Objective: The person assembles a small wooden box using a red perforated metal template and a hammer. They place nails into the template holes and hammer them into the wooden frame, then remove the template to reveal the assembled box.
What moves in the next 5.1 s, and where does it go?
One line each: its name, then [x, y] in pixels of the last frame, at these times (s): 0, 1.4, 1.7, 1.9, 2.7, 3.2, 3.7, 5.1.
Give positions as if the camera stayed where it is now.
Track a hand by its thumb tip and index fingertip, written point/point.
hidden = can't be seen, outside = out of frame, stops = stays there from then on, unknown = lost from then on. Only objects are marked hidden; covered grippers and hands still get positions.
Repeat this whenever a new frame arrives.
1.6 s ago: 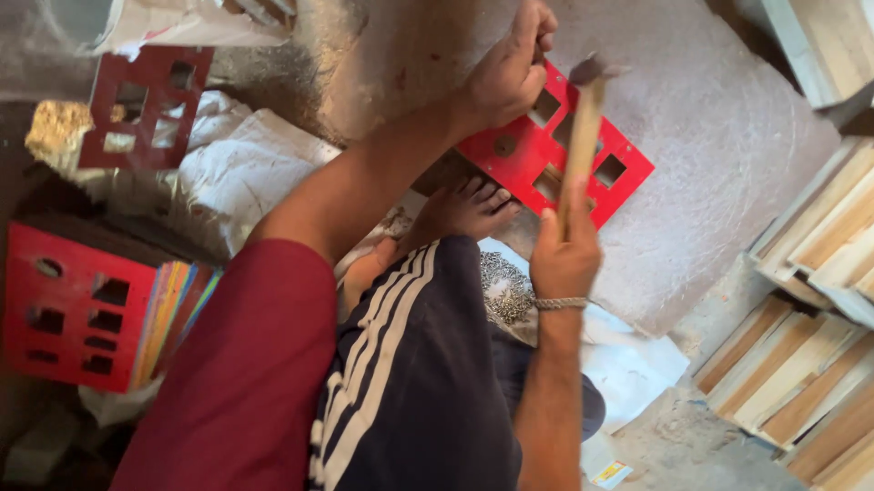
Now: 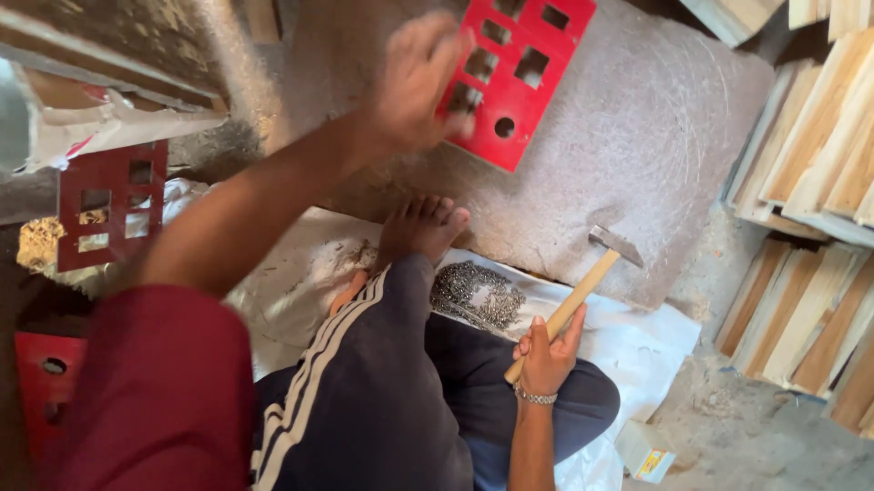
wooden-handled hammer: [579, 295] [585, 293] [575, 289] [574, 290] [590, 281] [586, 284] [846, 319] [537, 218]
open wooden box frame: hidden outside outside outside [506, 136] [520, 127] [519, 141] [597, 156]
right hand: [537, 320]/[583, 303] [543, 315]/[584, 299] [540, 313]/[575, 293] [540, 313]/[575, 291] [549, 313]/[578, 288] [558, 314]/[570, 291] [658, 352]/[743, 366] [506, 291]/[545, 255]

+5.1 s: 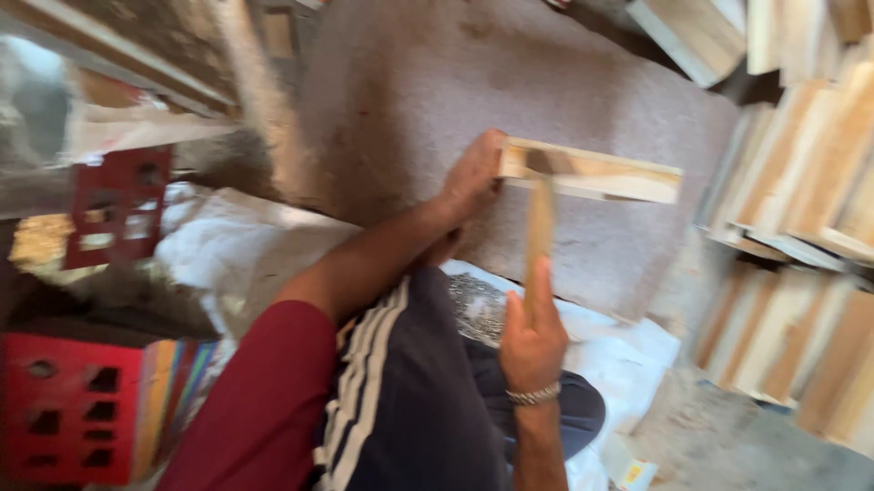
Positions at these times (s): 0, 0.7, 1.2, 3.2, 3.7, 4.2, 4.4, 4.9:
wooden-handled hammer: [539, 225] [598, 292] [560, 285] [607, 254] stops
open wooden box frame: [590, 172] [513, 183] stops
red perforated panel: [71, 406] [71, 406] [10, 476] [517, 163] [516, 166] [517, 174] [523, 180] [516, 175]
left hand: [504, 169]/[517, 153] [353, 269]/[346, 243] [142, 430]/[103, 431] [450, 108]/[440, 108] [453, 114]/[445, 120] [441, 126]/[434, 126] [448, 161]/[443, 161] [486, 206]/[480, 182]
right hand: [510, 292]/[547, 259] [490, 226]/[480, 198] [450, 230]/[450, 200] [531, 239]/[552, 211] [532, 238]/[548, 215] [543, 240]/[583, 213] [541, 243]/[561, 217] [569, 270]/[613, 253]

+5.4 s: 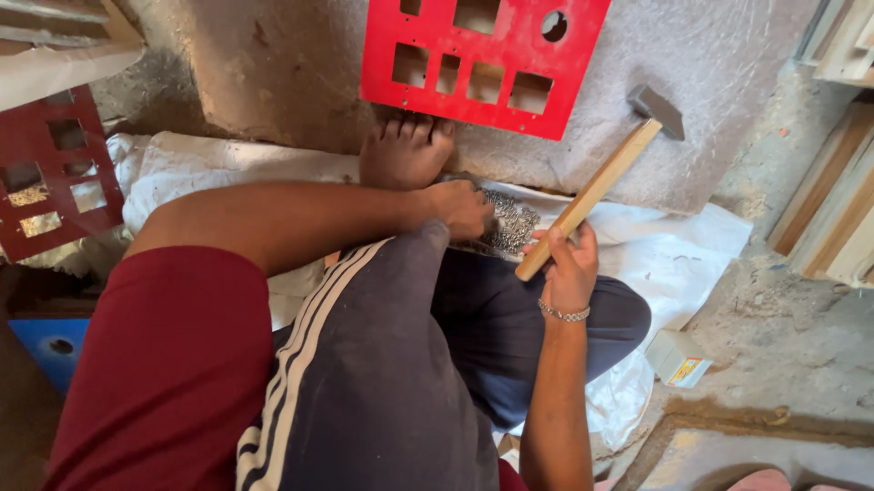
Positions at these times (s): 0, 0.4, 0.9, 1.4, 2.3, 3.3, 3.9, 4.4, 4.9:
wooden-handled hammer: [604, 180] [611, 175] [614, 172] [617, 164] [633, 133] [612, 62] [804, 284] [571, 74] [616, 176]
left hand: [469, 227]/[469, 218] [467, 239]/[478, 233] [497, 216]/[518, 208] outside outside outside outside outside [576, 114]/[591, 59]
right hand: [558, 229]/[569, 211] [557, 225]/[558, 216] [558, 224]/[559, 209] [559, 222]/[558, 205] [572, 221]/[630, 188] [569, 176]/[616, 140] [694, 235]/[712, 217] [550, 169]/[587, 132] [590, 228]/[622, 198]

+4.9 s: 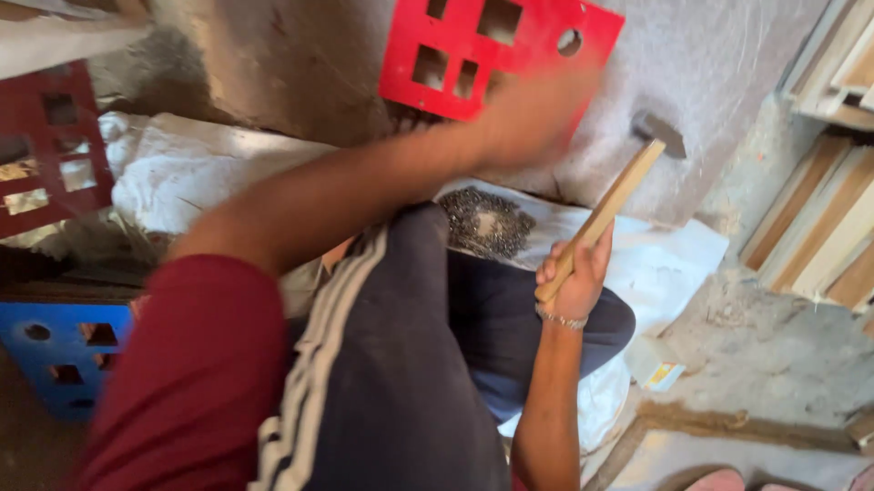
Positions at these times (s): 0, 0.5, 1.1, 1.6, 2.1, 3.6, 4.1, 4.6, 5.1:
wooden-handled hammer: [617, 198] [624, 196] [626, 197] [630, 191] [608, 174] [521, 43] [528, 35] [524, 46] [533, 56]
left hand: [581, 137]/[598, 89] [498, 249]/[499, 246] [496, 186]/[522, 184] outside outside outside outside outside outside
right hand: [585, 244]/[614, 218] [591, 236]/[617, 214] [593, 238]/[618, 215] [594, 234]/[617, 210] [551, 242]/[598, 214] [502, 149]/[534, 103] [504, 147]/[537, 103] [502, 154]/[539, 112] [508, 168]/[545, 125]

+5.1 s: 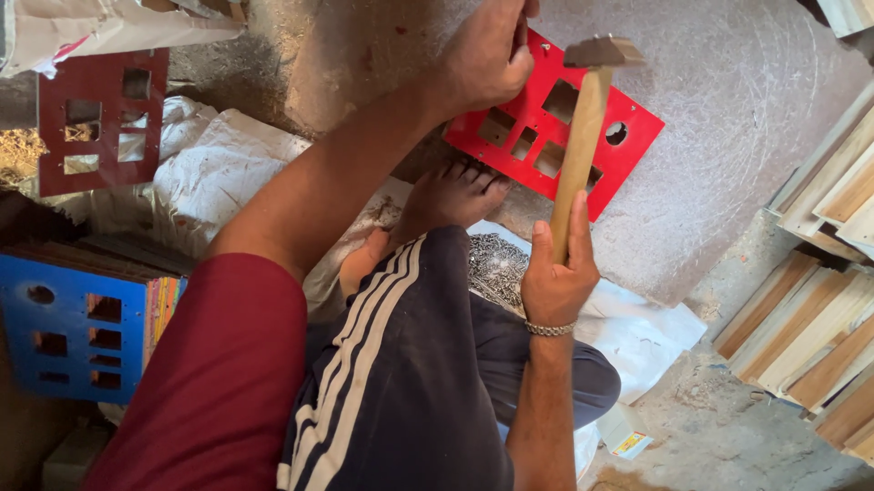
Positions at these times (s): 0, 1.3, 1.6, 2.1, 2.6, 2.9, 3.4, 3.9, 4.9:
wooden-handled hammer: [584, 134] [576, 133] [579, 122] [564, 118] [588, 112] [581, 126] [809, 407] [549, 121] [647, 151]
open wooden box frame: [552, 132] [552, 132] [552, 132] [552, 132] [552, 132] [552, 132] [552, 132] [552, 132] [562, 113]
red perforated panel: [554, 127] [552, 131] [553, 131] [554, 129] [551, 131] [553, 132] [537, 126] [544, 127] [565, 106]
left hand: [518, 42]/[532, 13] [539, 54]/[545, 47] [542, 46]/[541, 26] [542, 42]/[537, 30] [535, 45]/[532, 24] [541, 42]/[533, 24] [500, 40]/outside [508, 35]/outside [502, 192]/[508, 186]
right hand: [542, 227]/[583, 196] [533, 218]/[573, 187] [536, 214]/[577, 181] [530, 212]/[565, 178] [540, 210]/[581, 180] [541, 214]/[580, 181] [604, 247]/[655, 237] [533, 199]/[565, 168] [602, 213]/[649, 183]

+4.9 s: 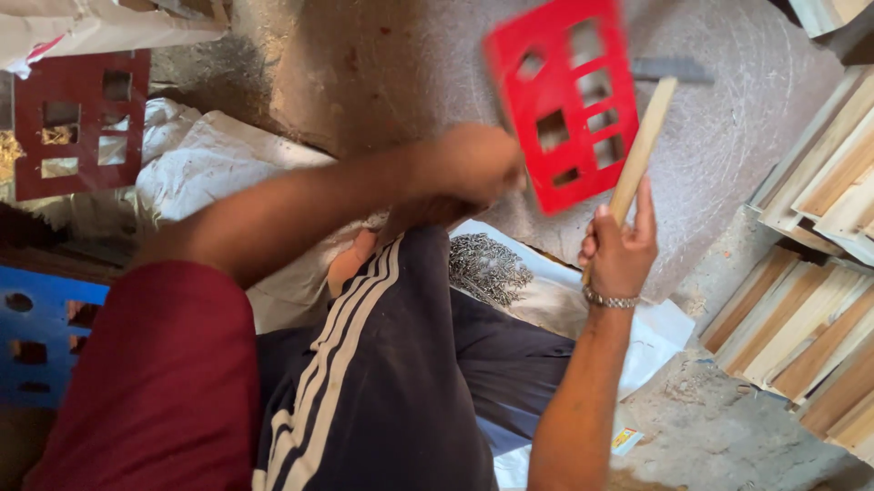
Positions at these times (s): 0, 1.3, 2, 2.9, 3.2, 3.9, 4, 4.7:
wooden-handled hammer: [645, 147] [588, 265] [593, 272] [595, 267] [598, 263] [630, 249] [645, 234] [656, 194]
open wooden box frame: [560, 109] [556, 134] stops
red perforated panel: [563, 101] [560, 125] stops
left hand: [499, 188]/[504, 182] [485, 283]/[483, 276] [484, 285]/[483, 284] [629, 102]/[650, 97] [638, 108]/[650, 99] [632, 114]/[645, 112] [634, 114]/[642, 113] [631, 106]/[669, 52]
right hand: [599, 210]/[647, 180] [547, 309]/[580, 286] [556, 306]/[586, 287] [554, 303]/[584, 283] [556, 302]/[586, 283] [562, 302]/[614, 286] [566, 294]/[617, 279] [589, 259]/[637, 238]

